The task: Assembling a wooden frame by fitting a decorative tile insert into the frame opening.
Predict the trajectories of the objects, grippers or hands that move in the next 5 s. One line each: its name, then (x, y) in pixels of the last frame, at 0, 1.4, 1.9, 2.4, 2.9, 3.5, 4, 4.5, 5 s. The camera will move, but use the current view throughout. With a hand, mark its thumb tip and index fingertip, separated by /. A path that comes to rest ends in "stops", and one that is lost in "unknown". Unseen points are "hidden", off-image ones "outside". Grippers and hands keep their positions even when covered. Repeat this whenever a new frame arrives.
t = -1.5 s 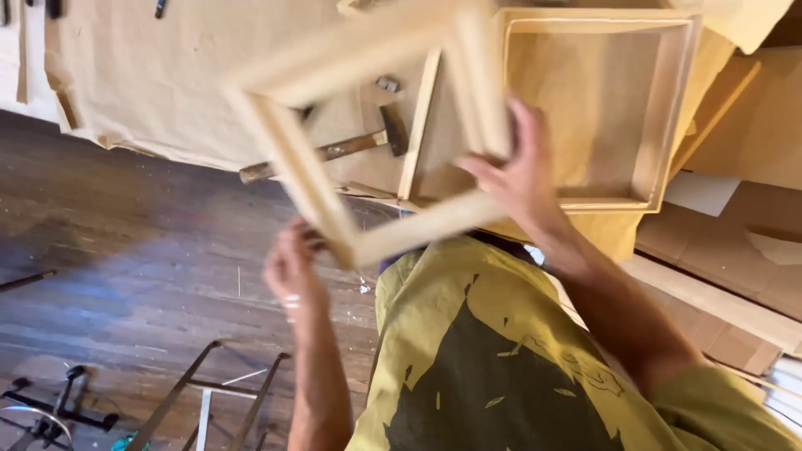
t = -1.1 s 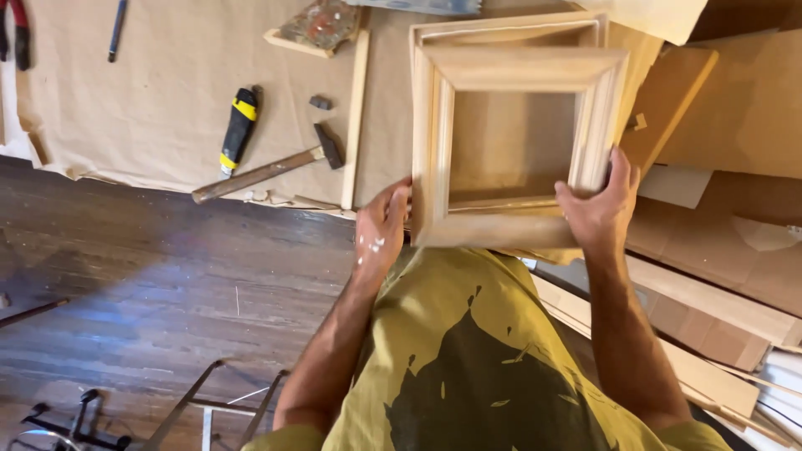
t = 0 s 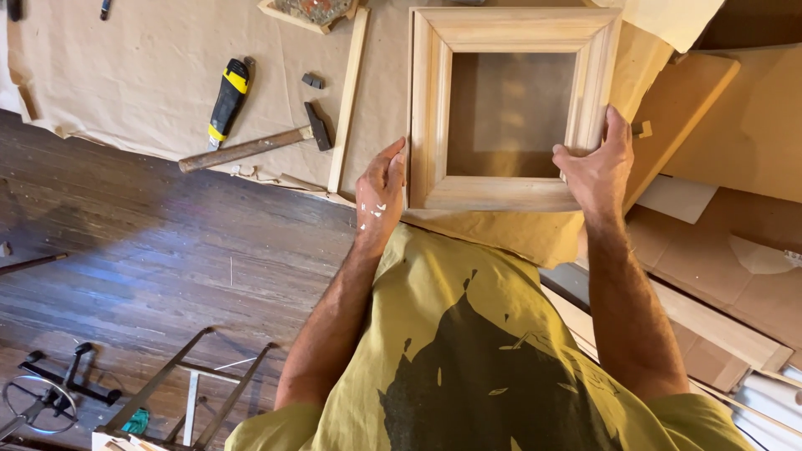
moulded wooden picture frame: (511, 111) (508, 110) (502, 111) (499, 126) (494, 162) (486, 165) stops
plain wooden box frame: (510, 111) (510, 111) (501, 114) (498, 129) (494, 162) (485, 166) stops
left hand: (398, 159)/(411, 173) (388, 155)/(400, 149) outside/(401, 21) (422, 26)/(410, 50) (354, 166)/(359, 184) (254, 141)/(274, 176) (241, 196)/(251, 223) (285, 262)/(285, 261) (297, 291)/(307, 303)
right hand: (561, 153)/(609, 109) (553, 144)/(605, 109) (557, 213)/(555, 223) (548, 201)/(558, 194) (547, 174)/(578, 156) (605, 157)/(615, 153) (606, 219)/(608, 209) (637, 265)/(630, 253) (617, 280)/(605, 270)

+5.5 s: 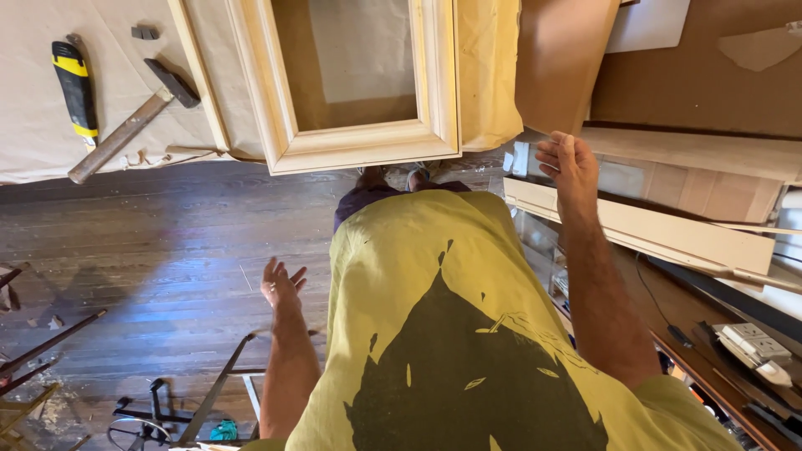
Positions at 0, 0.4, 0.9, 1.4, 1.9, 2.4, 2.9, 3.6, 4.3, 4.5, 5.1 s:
left hand: (278, 270)/(270, 263) (244, 240)/(263, 245) (183, 122)/(195, 124) (163, 93)/(183, 93) (246, 31)/outside (250, 36)/(217, 6) (247, 28)/(211, 2) (237, 42)/(208, 17) (190, 100)/(221, 117) (227, 84)/(242, 97) (237, 62)/(241, 79)
right hand: (571, 136)/(554, 135) (552, 111)/(537, 111) (475, 36)/(479, 27) (455, 13)/(461, 14) (444, 16)/outside (432, 17)/outside (428, 15)/outside (442, 24)/outside (532, 78)/(511, 113) (504, 37)/(485, 53) (430, 37)/(455, 41)

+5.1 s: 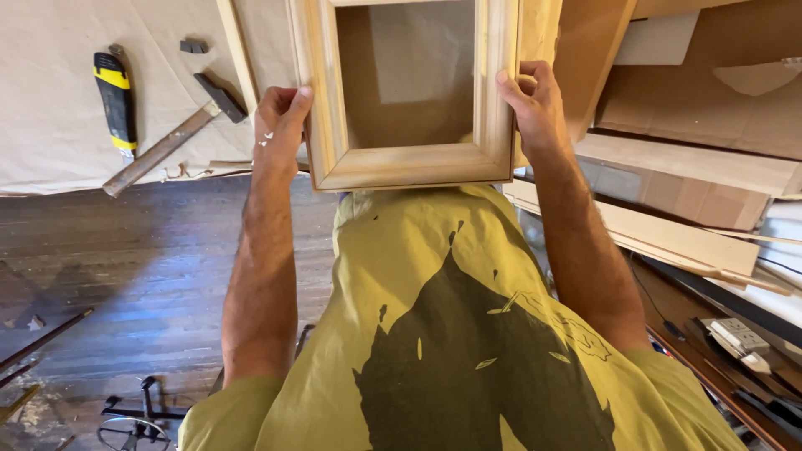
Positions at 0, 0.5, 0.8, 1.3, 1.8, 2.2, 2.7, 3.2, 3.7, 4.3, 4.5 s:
moulded wooden picture frame: (407, 73) (424, 83) (432, 79) (444, 62) (473, 85) (475, 77) (482, 62) (468, 65) (425, 30) (409, 57) (410, 57)
plain wooden box frame: (407, 75) (424, 85) (432, 81) (444, 69) (485, 81) (485, 72) (502, 58) (474, 59) (432, 23) (414, 51) (415, 51)
left hand: (306, 89)/(303, 103) (325, 94)/(315, 96) (328, 87)/(318, 80) (334, 123)/(297, 58) (270, 82)/(266, 82) (249, 71)/(234, 88) (258, 76)/(264, 29) (317, 95)/(320, 54) (314, 43)/(307, 29) (314, 64)/(300, 55) (314, 60)/(306, 60)
right hand: (501, 75)/(514, 74) (509, 91)/(516, 83) (520, 98)/(518, 83) (541, 99)/(566, 45) (709, 51)/(721, 39) (732, 59)/(763, 9) (727, 60)/(757, 16) (684, 10)/outside (568, 16)/(545, 39) (527, 53)/(519, 64) (526, 50)/(521, 60)

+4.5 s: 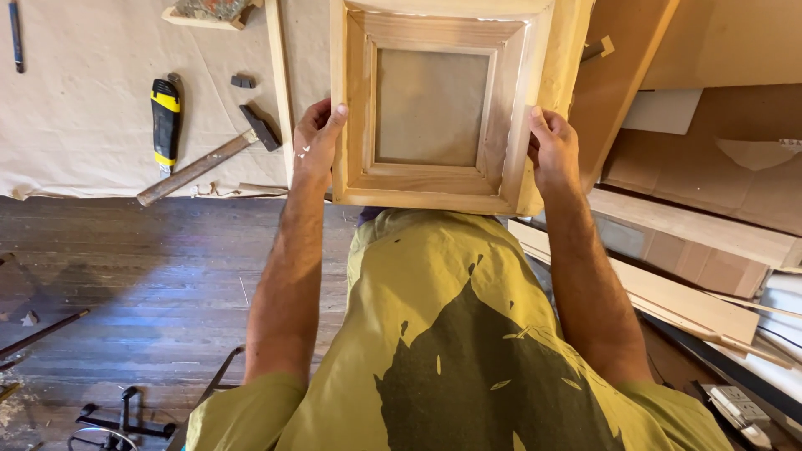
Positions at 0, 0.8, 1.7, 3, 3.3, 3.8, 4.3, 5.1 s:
left hand: (343, 103)/(334, 101) (348, 79)/(327, 63) (347, 71)/(331, 57) (347, 63)/(332, 43) (347, 64)/(332, 45) (350, 70)/(328, 51) (333, 91)/(325, 57) (333, 95)/(323, 58)
right hand: (536, 111)/(531, 118) (515, 89)/(538, 65) (522, 80)/(537, 57) (523, 80)/(542, 56) (524, 80)/(543, 55) (523, 81)/(541, 58) (475, 64)/(499, 49) (367, 54)/(360, 9)

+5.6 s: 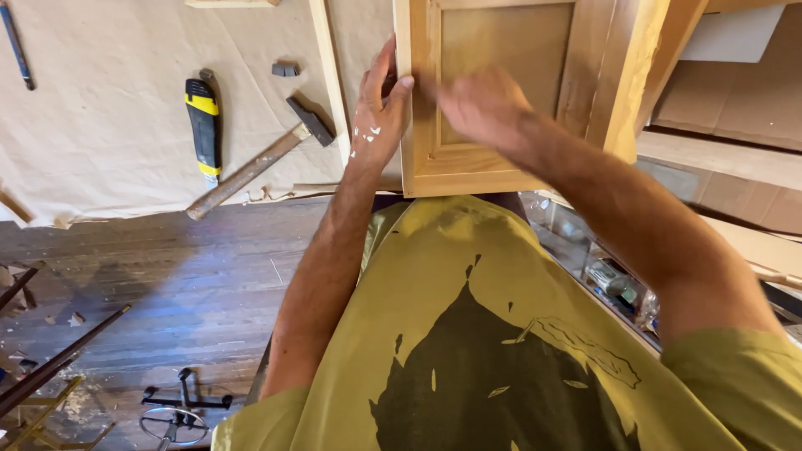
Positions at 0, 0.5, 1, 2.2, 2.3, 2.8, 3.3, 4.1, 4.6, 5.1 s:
left hand: (407, 81)/(391, 41) (413, 114)/(388, 81) (415, 121)/(387, 96) (465, 198)/(461, 129) (457, 213)/(464, 133) (474, 203)/(472, 121) (556, 18)/(571, 21) (550, 148)/(558, 156) (535, 158)/(524, 156) (424, 158)/(409, 169)
right hand: (457, 104)/(418, 69) (456, 156)/(427, 172) (586, 153)/(542, 150) (566, 3)/(572, 32) (563, 3)/(562, 30) (584, 152)/(594, 146) (600, 174)/(659, 152) (618, 170)/(653, 146) (614, 170)/(647, 147) (615, 171)/(642, 145)

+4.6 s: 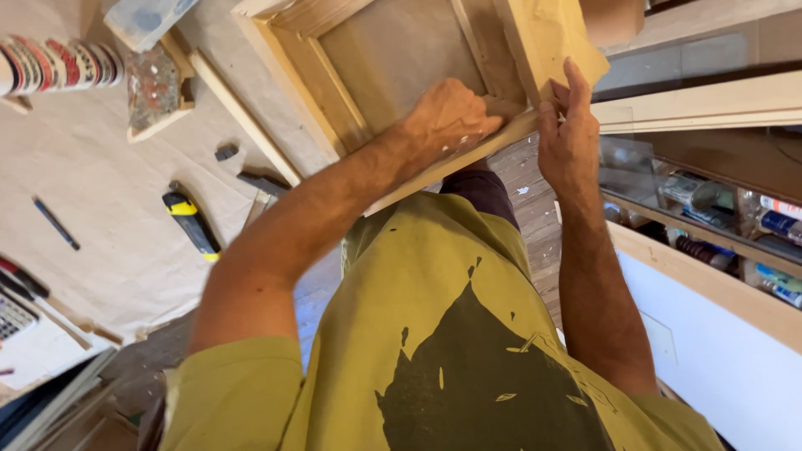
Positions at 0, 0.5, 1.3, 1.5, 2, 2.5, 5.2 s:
left hand: (473, 125)/(460, 128) (358, 177)/(346, 194) (253, 214)/(260, 222) (259, 222)/(274, 212) (306, 222)/(314, 235) (286, 230)/(319, 254) unknown
right hand: (546, 103)/(567, 63) (546, 105)/(557, 66) (534, 61)/(529, 74) (514, 52)/(498, 68) (516, 90)/(523, 91) (580, 29)/(576, 61) unknown

